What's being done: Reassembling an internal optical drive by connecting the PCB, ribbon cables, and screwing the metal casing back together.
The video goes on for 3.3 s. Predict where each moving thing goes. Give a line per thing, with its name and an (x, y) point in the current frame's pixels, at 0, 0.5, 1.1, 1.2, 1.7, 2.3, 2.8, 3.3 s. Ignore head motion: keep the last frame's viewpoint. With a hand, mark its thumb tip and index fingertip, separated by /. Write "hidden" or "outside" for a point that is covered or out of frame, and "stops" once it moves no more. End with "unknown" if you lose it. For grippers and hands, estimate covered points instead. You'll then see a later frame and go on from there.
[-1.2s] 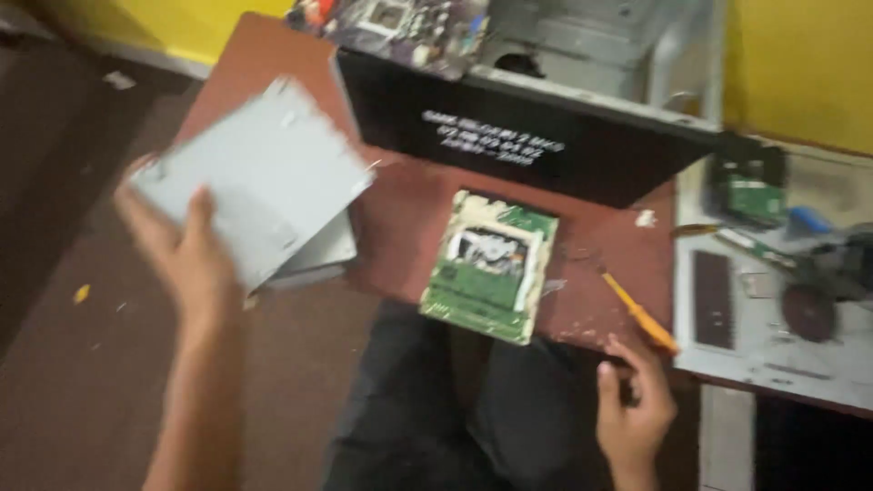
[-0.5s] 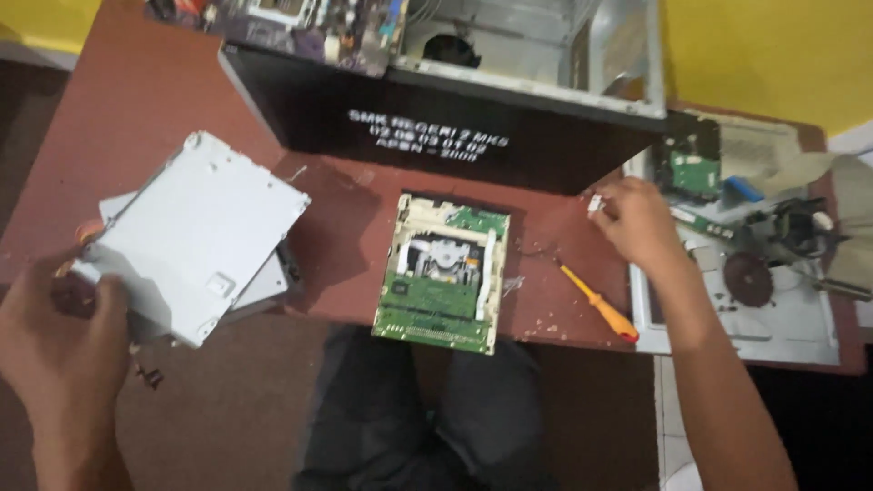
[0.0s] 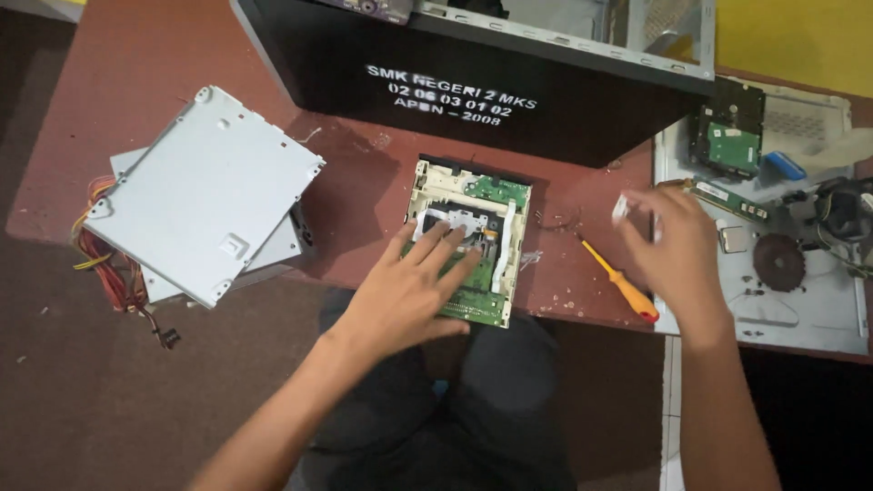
small white plastic clip: (621, 209) (583, 261) (574, 270) stops
left hand: (468, 334)/(477, 253) (471, 330)/(473, 269) (474, 325)/(477, 258) (473, 323)/(476, 257) (478, 312)/(484, 248) (473, 294)/(480, 236) (465, 270)/(472, 255) (461, 273)/(470, 261)
right hand: (625, 223)/(624, 202) (582, 270)/(587, 248) (500, 308)/(524, 272) (498, 301)/(519, 273) (506, 299)/(512, 320) (514, 289)/(520, 319) (480, 240)/(482, 205) (443, 230)/(430, 212)

